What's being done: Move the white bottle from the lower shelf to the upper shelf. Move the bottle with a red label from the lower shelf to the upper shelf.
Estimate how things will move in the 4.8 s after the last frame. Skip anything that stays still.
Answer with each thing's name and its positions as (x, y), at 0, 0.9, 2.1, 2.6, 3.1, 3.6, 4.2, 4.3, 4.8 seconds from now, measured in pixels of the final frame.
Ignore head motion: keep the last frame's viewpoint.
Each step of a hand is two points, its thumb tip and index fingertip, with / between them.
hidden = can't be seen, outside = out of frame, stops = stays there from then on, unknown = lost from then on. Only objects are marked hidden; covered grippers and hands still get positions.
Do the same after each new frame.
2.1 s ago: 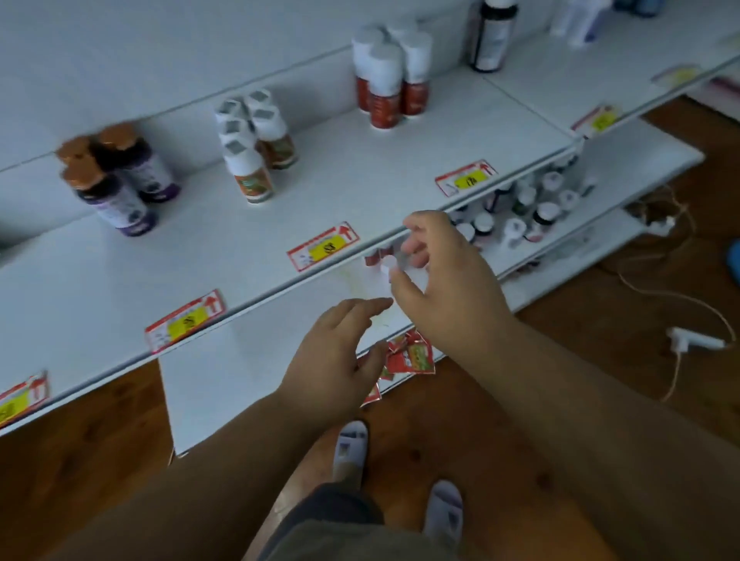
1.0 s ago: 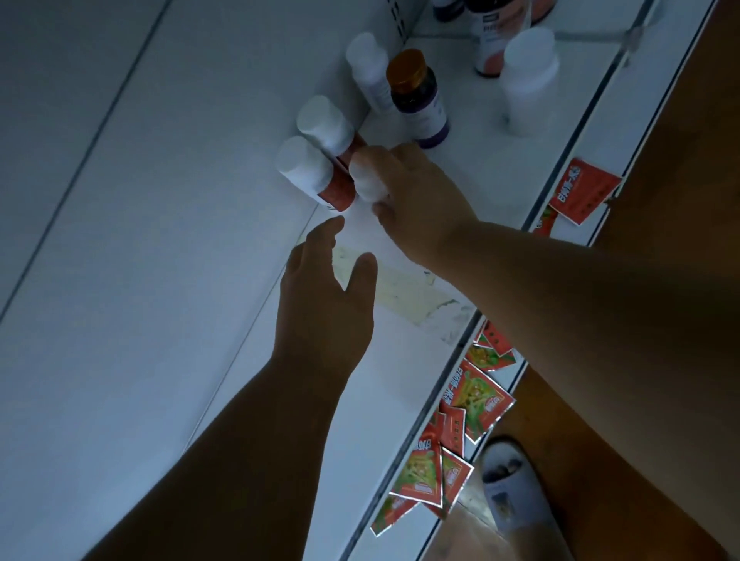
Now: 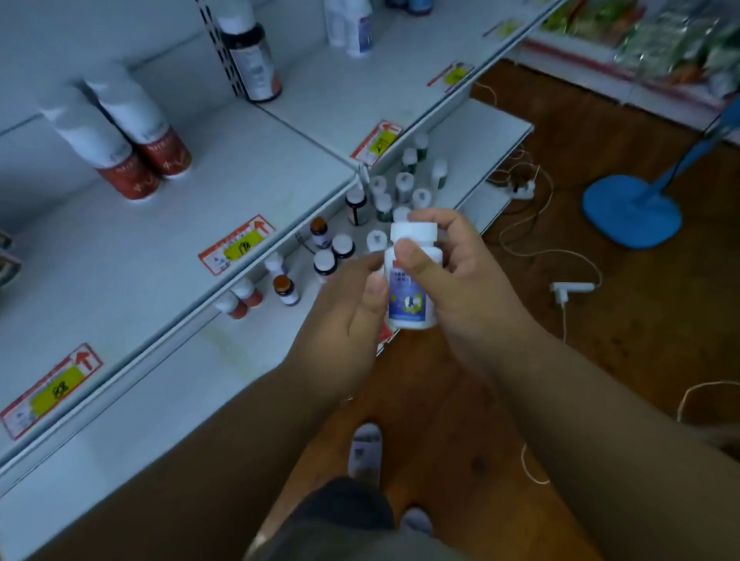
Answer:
white bottle with blue label: (413, 275) outside outside (381, 9) stops
white bottle with red label: (230, 304) (230, 304) (230, 304) (230, 304) (230, 304) (230, 304) (231, 312) (232, 313) (241, 326)
left hand: (380, 268)/(410, 260) (473, 19)/(425, 34) (392, 22)/outside (397, 94)/(349, 66) (304, 295)/(261, 278) (237, 387)/(195, 386) (248, 337)/(221, 340) (249, 339)/(221, 342) (246, 355)/(218, 360)
right hand: (395, 246)/(403, 225) outside outside (382, 15)/outside (266, 244)/(231, 224) (244, 361)/(223, 344) (231, 320)/(211, 305) (231, 320)/(213, 308) (235, 329)/(226, 313)

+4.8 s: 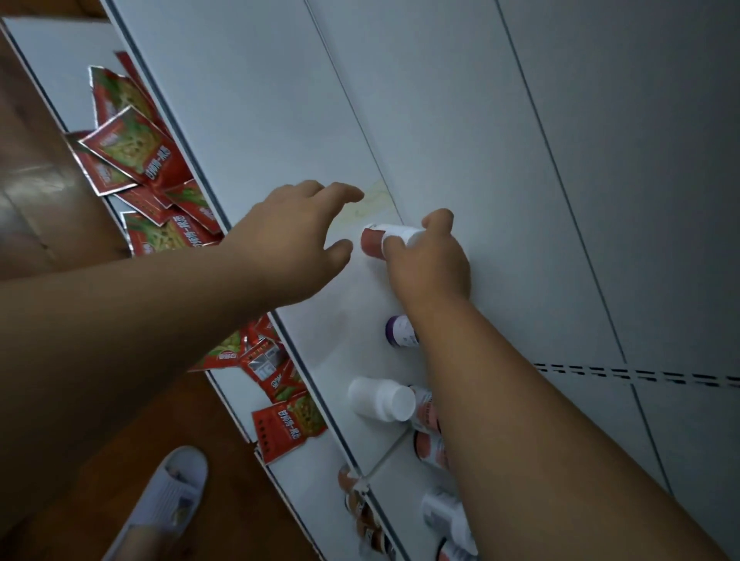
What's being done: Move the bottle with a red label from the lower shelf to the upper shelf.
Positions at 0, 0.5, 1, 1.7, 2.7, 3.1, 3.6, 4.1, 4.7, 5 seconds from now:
white bottle with red label: (390, 241) (65, 155) hidden hidden outside stops
white bottle with red label: (420, 269) (420, 269) (420, 269) (420, 269) (420, 269) (420, 269) (420, 269) (420, 269) (434, 251) (354, 314)

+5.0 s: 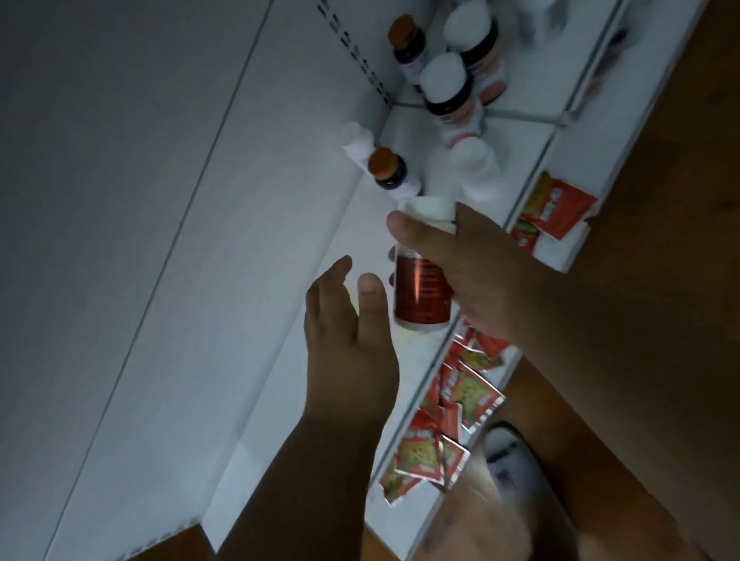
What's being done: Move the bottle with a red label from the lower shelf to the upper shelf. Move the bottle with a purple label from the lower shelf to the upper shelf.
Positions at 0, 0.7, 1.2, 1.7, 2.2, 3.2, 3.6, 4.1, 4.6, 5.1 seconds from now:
white bottle with red label: (423, 264) hidden hidden hidden hidden hidden hidden hidden outside outside
purple-label bottle with orange cap: (394, 174) (394, 174) (394, 174) (394, 174) (394, 174) (394, 174) (394, 174) (443, 247) hidden hidden

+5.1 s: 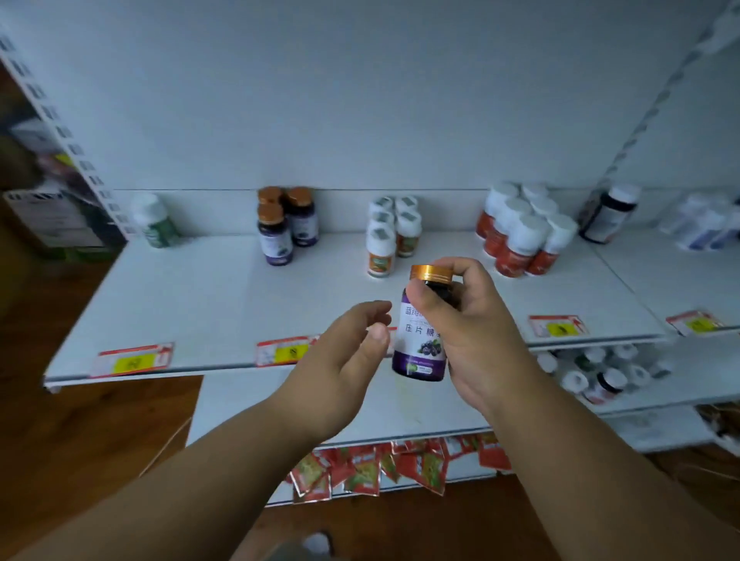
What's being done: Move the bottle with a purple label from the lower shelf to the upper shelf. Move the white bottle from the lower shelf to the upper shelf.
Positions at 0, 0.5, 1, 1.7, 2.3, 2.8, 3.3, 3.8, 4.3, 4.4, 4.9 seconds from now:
purple-label bottle with orange cap: (423, 323) (308, 240) (303, 230) (297, 220) hidden hidden hidden hidden hidden hidden hidden
white bottle with blue label: (505, 398) (505, 398) (505, 398) (505, 398) (505, 398) (505, 398) (539, 432) outside outside outside outside
left hand: (385, 322)/(394, 304) (310, 277)/(284, 250) (292, 256)/(279, 205) (347, 298)/(354, 253) (570, 436)/(568, 407) (493, 413)/(493, 391) (535, 411)/(533, 413) outside outside outside outside
right hand: (403, 287)/(424, 270) (292, 235)/(312, 208) (305, 243)/(307, 209) (374, 264)/(396, 236) (586, 433)/(598, 412) (490, 398)/(517, 388) (564, 417)/(544, 411) outside outside outside outside

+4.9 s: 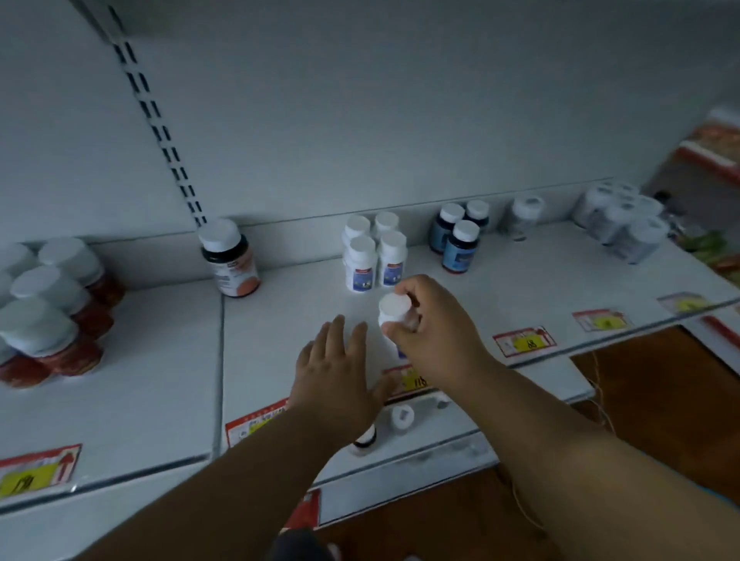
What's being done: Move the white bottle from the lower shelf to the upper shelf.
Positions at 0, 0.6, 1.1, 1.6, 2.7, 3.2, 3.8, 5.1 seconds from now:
white bottle with blue label: (397, 322) (371, 287) stops
white bottle with blue label: (220, 399) (220, 399) (220, 399) (220, 399) (220, 399) (220, 383) (193, 530) (428, 307)
left hand: (395, 369)/(361, 315) (383, 322)/(348, 284) (373, 385)/(333, 330) (187, 508)/(189, 421) (171, 480)/(176, 440) (181, 426)/(184, 397) (167, 516)/(196, 474) (420, 358)/(391, 304)
right hand: (383, 322)/(392, 292) (367, 287)/(370, 264) (362, 341)/(370, 302) (218, 440)/(242, 391) (184, 475)/(208, 453) (214, 394)/(230, 374) (214, 495)/(215, 497) (420, 295)/(436, 271)

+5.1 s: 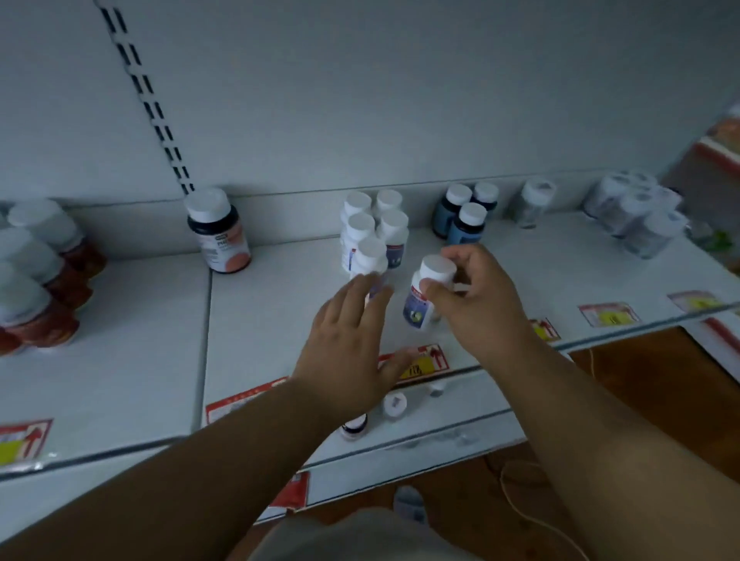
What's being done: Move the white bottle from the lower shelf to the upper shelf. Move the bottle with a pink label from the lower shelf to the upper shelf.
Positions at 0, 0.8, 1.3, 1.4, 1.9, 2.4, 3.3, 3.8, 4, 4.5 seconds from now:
white bottle with blue label: (428, 291) (405, 265) stops
dark bottle with pink label and white cap: (243, 416) (243, 416) (243, 416) (243, 416) (243, 416) (243, 416) outside outside (241, 555) (281, 287)
left hand: (416, 346)/(387, 287) (391, 322)/(375, 258) (267, 450)/(280, 374) (238, 498)/(255, 418) outside/(205, 500) (201, 457)/(212, 418) outside/(190, 514) outside outside/(237, 460) (276, 330)/(256, 279)
right hand: (420, 278)/(438, 254) (403, 276)/(412, 238) (305, 399)/(325, 344) (284, 433)/(304, 385) (201, 560)/(236, 518) (226, 446)/(248, 417) (197, 548)/(220, 531) outside (209, 516)/(284, 449) (260, 281)/(281, 222)

